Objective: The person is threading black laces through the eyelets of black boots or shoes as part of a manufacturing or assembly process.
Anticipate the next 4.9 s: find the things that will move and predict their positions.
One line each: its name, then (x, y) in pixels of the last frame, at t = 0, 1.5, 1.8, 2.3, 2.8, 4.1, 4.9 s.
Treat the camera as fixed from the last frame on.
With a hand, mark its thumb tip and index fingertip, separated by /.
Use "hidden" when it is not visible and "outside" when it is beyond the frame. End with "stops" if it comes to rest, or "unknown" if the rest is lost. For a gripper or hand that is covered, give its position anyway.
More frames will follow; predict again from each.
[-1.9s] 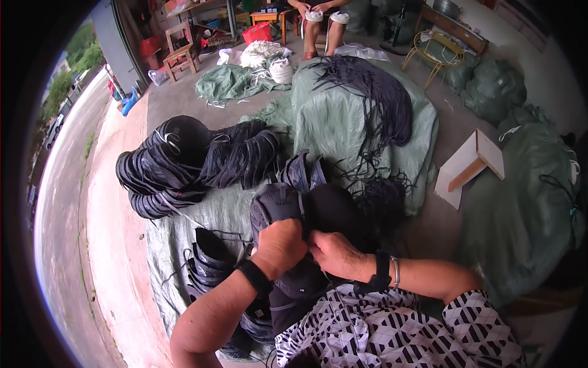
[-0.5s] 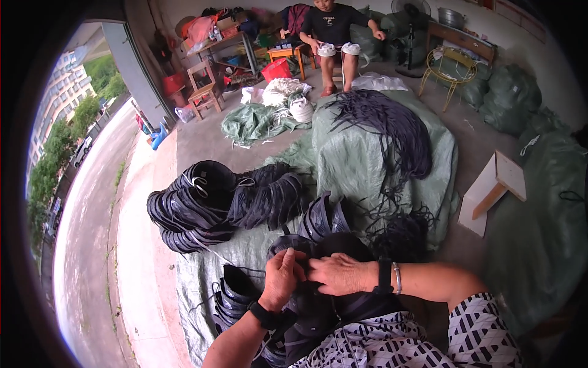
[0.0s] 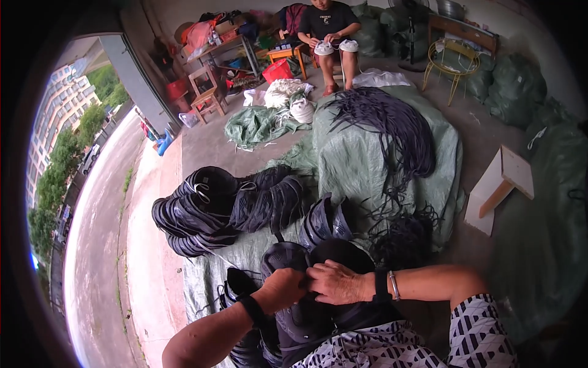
black shoelace: (306, 279) (301, 269) (289, 268) (321, 285) (294, 296) (295, 294) (299, 286)
left hand: (303, 289)/(301, 288) (286, 269)/(287, 259) (281, 272)/(282, 265) (279, 292)/(274, 291) (277, 300)/(281, 306) (295, 303)/(292, 304) (294, 301)/(291, 289)
right hand: (320, 299)/(314, 289) (319, 301)/(317, 296) (296, 275)/(297, 269) (469, 166)/(466, 168) (292, 269)/(293, 279) (292, 290)/(302, 300) (303, 292)/(303, 289)

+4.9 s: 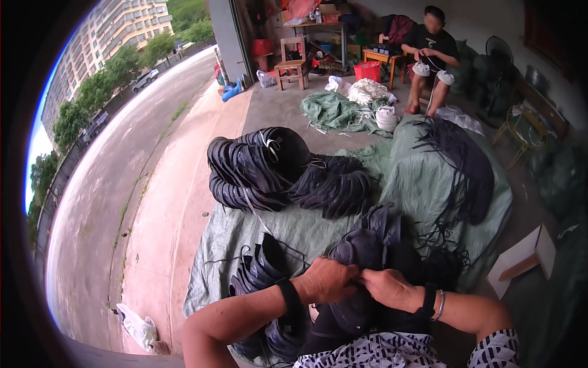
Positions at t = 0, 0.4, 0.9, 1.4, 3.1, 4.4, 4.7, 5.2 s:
black shoelace: (359, 275) (355, 278) (380, 209) (374, 230) (418, 252) (380, 279) (381, 253) (377, 250)
black mesh shoe upper: (356, 279) (356, 280) (359, 277) (363, 285) (363, 285) (366, 279) stops
left hand: (347, 288)/(347, 276) (351, 292)/(350, 282) (361, 248)/(358, 225) (372, 230)/(379, 229) (395, 261)/(396, 267) (366, 293)/(367, 285) (362, 295)/(363, 288) (357, 300)/(336, 276)
right hand: (362, 282)/(361, 279) (361, 287)/(362, 285) (390, 209)/(392, 207) (387, 214)/(374, 220) (554, 94)/(546, 88) (385, 290)/(384, 297) (395, 222)/(400, 241) (389, 186)/(394, 203)

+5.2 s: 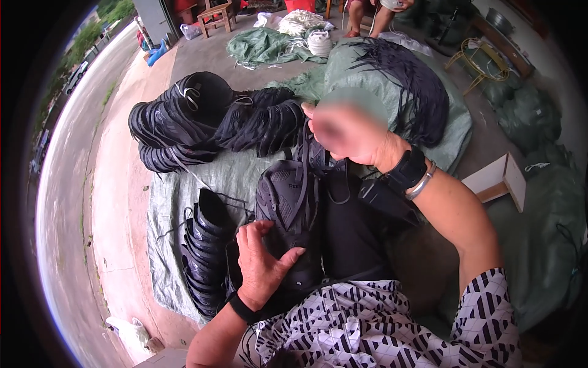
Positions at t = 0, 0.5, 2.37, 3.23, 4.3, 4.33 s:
black shoelace: (303, 189) (298, 210) hidden (281, 231) (290, 227) (290, 227)
left hand: (299, 251)/(267, 226) (300, 252)/(270, 226) (274, 221)/(280, 218) (71, 277)/(74, 272) (231, 222)/(241, 225) (234, 221)/(243, 224)
right hand: (307, 105)/(316, 126) (290, 189)/(288, 173) (315, 229)/(333, 214) (464, 192)/(465, 195) (321, 223)/(329, 221) (321, 223)/(329, 220)

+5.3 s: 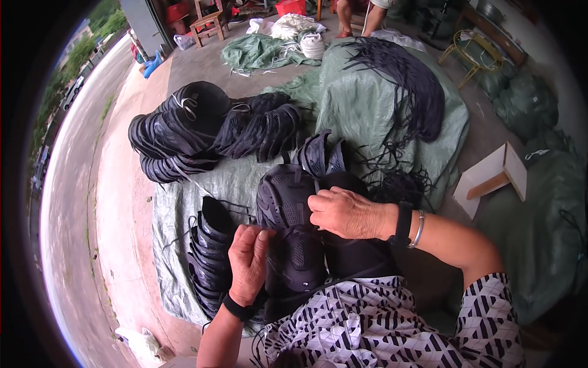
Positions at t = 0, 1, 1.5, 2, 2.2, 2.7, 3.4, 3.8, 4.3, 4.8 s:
black shoelace: (292, 229) (302, 229) (298, 226) (291, 219) (292, 217) (296, 200) (296, 195) (305, 186) (310, 210) (287, 226)
left hand: (266, 232)/(270, 232) (275, 235)/(282, 245) (279, 233)/(279, 242) (282, 228)/(277, 230) (281, 228)/(279, 222) (281, 230)/(289, 213) (294, 188)/(297, 189) (292, 188)/(298, 175) (315, 215)/(323, 208) (138, 223)/(138, 219)
right hand: (322, 227)/(323, 221) (317, 146)/(316, 155) (300, 195)/(298, 207) (301, 211)/(295, 217) (301, 212)/(296, 217) (300, 204)/(298, 213) (301, 201)/(296, 206) (320, 150)/(314, 172) (324, 170)/(317, 192) (461, 136)/(458, 136)

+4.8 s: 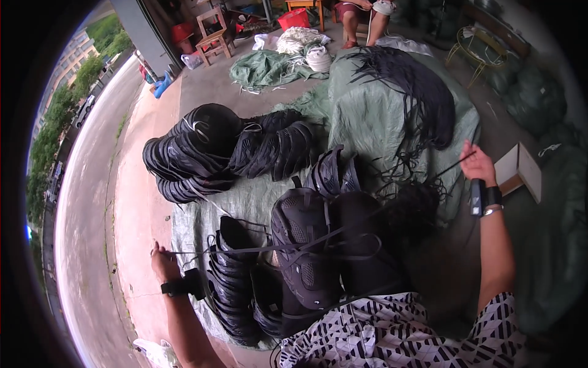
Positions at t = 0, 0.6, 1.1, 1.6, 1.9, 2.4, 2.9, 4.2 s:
black shoelace: (301, 247) (304, 249) (302, 243) (311, 239) (310, 239) (308, 243) stops
left hand: (158, 243)/(158, 239) (278, 280)/(278, 270) (259, 235)/(259, 240) (287, 240)/(276, 233) (293, 252)/(274, 245) (269, 243)/(266, 244) (158, 209)/(159, 218) (260, 241)/(265, 238)
right hand: (471, 143)/(468, 144) (339, 218)/(341, 222) (331, 220)/(336, 220) (388, 180)/(391, 180) (404, 174)/(408, 180) (338, 258)/(348, 265) (332, 250)/(331, 245) (342, 230)/(339, 228)

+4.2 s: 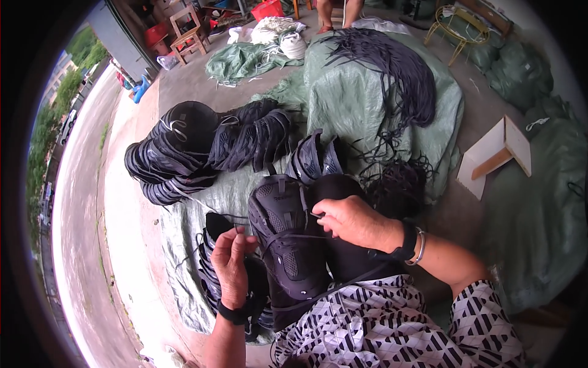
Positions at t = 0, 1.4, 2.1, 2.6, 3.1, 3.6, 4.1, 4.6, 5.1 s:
black shoelace: (288, 234) (284, 232) (288, 230) (295, 231) (279, 212) (286, 214) (291, 230) (291, 218) (290, 223)
left hand: (240, 235)/(245, 231) (264, 235)/(261, 227) (269, 243)/(264, 235) (267, 202)/(275, 207) (272, 202)/(278, 195) (216, 190)/(228, 194) (205, 231)/(222, 241) (278, 237)/(272, 234) (271, 234)/(259, 230)
right hand: (322, 216)/(319, 214) (317, 218)/(316, 216) (315, 226)/(316, 223) (296, 168)/(294, 181) (281, 167)/(283, 193) (379, 97)/(368, 115) (413, 136)/(411, 141) (309, 192)/(311, 195) (369, 163)/(373, 167)

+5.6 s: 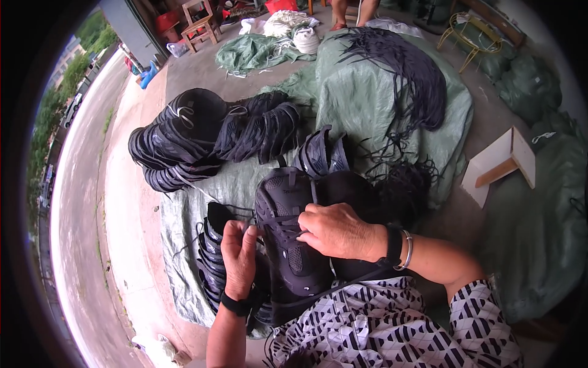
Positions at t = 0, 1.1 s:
left hand: (253, 227)/(250, 228) (160, 237)/(170, 241)
right hand: (300, 240)/(311, 229) (353, 222)/(352, 223)

